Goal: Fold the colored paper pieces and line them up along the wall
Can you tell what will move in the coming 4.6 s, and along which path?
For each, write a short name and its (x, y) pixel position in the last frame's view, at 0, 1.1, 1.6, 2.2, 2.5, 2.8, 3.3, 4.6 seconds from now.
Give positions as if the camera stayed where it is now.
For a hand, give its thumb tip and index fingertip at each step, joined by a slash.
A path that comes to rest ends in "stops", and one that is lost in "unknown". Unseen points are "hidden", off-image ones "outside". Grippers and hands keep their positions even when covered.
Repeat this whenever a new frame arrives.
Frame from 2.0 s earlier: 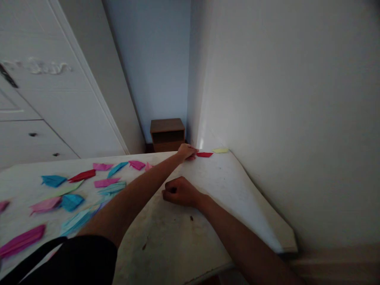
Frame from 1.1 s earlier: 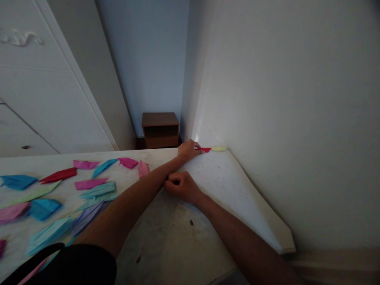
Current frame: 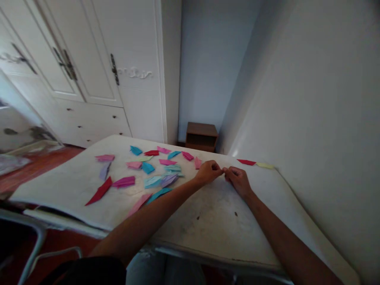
blue folded paper boat: (159, 194) (159, 196) (161, 191) (169, 194) (163, 190) (162, 191) (184, 178) (270, 170)
left hand: (223, 171)/(219, 172) (172, 224)/(164, 227) (176, 228)/(168, 231) (166, 193)/(167, 194) (163, 191)/(161, 195) (160, 192)/(161, 197) (173, 196)/(174, 197) (223, 190)/(225, 194)
right hand: (224, 167)/(228, 179) (159, 201)/(156, 196) (161, 192)/(162, 194) (169, 191)/(171, 194) (172, 192)/(173, 189) (170, 194)/(173, 190) (192, 180)/(192, 177) (279, 169)/(285, 167)

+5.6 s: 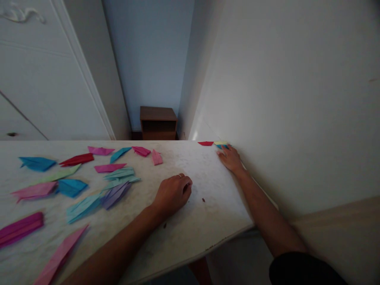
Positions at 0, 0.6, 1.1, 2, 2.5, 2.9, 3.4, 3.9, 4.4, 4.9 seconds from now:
light pink folded paper boat: (61, 255) (61, 255) (66, 248) (76, 235) (181, 160) (206, 153) (209, 151) (210, 147) (210, 147) (208, 149)
left hand: (188, 186)/(191, 188) (185, 184)/(188, 185) (87, 251)/(92, 238) outside/(43, 263) (167, 162)/(164, 167) (201, 148)/(199, 152) (206, 151)/(204, 148) (207, 150)/(207, 153) (206, 150)/(208, 150) (193, 157)/(196, 156)
right hand: (219, 152)/(221, 146) (183, 167)/(182, 170) (175, 181)/(176, 180) (174, 181)/(174, 181) (173, 183)/(172, 189) (176, 190)/(176, 193) (180, 185)/(180, 188) (179, 185)/(179, 188) (180, 186)/(180, 189) (183, 181)/(181, 186)

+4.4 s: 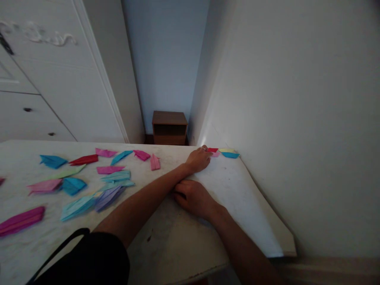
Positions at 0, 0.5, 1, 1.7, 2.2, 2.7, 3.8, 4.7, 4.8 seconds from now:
red folded paper boat: outside outside outside outside outside outside (72, 218) (226, 163) (232, 161)
left hand: (209, 158)/(212, 157) (192, 164)/(197, 163) (125, 234)/(134, 231) (90, 252)/(108, 231) (98, 250)/(115, 216) (94, 247)/(101, 243) (54, 228)/(70, 225) (167, 204)/(171, 205) (168, 203)/(171, 204)
right hand: (174, 195)/(174, 198) (177, 191)/(175, 196) (171, 190)/(172, 190) outside outside outside (94, 214)/(108, 196) unknown

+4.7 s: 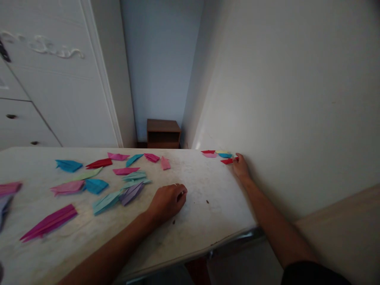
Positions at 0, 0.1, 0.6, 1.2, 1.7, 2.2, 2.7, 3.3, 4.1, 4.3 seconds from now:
lavender folded paper boat: (4, 209) (4, 209) (4, 209) (4, 209) (4, 209) (4, 209) outside outside (153, 194) (159, 185)
left hand: (182, 195)/(185, 196) (183, 195)/(185, 196) (184, 198)/(185, 201) (184, 198)/(185, 202) (180, 193)/(184, 191) (55, 219)/(68, 212) (3, 225)/outside outside (145, 198)/(144, 207) (151, 191)/(149, 199)

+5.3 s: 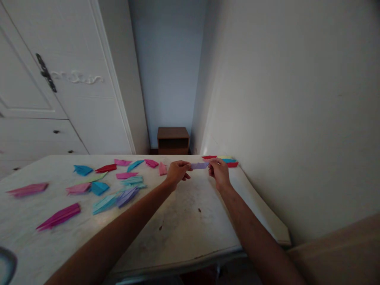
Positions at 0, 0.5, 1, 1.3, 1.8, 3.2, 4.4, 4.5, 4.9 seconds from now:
lavender folded paper boat: (199, 165) (211, 166) (212, 166) (213, 165) (210, 164) stops
magenta folded paper boat: (126, 175) (126, 175) (126, 175) (126, 175) (126, 175) (126, 175) (144, 169) (149, 170) (157, 183)
left hand: (190, 165)/(192, 166) (206, 165)/(205, 164) (206, 167)/(208, 168) (208, 168)/(208, 169) (204, 167)/(207, 165) (157, 200)/(164, 199) (150, 187)/(154, 183) (149, 182)/(150, 177) (152, 181)/(154, 184)
right hand: (209, 161)/(210, 161) (216, 168)/(215, 164) (209, 173)/(214, 165) (209, 173)/(214, 165) (207, 171)/(210, 163) (136, 173)/(137, 175) (150, 167)/(154, 166) (157, 168)/(161, 167) (165, 179)/(169, 178)

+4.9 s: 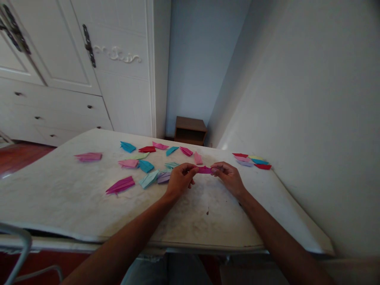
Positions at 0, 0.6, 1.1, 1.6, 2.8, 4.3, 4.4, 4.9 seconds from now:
magenta folded paper boat: (204, 170) (205, 174) (203, 174) (203, 176) (205, 173) (223, 152) (225, 152) (220, 154)
left hand: (199, 168)/(198, 171) (200, 173)/(200, 175) (200, 174)/(200, 174) (203, 176)/(203, 174) (203, 174)/(200, 172) (200, 172)/(199, 174) stops
right hand: (211, 168)/(211, 168) (210, 173)/(209, 172) (210, 175)/(208, 174) (210, 175)/(208, 174) (209, 173)/(209, 167) (226, 153)/(226, 151) (228, 152)/(228, 150) (215, 161)/(215, 155)

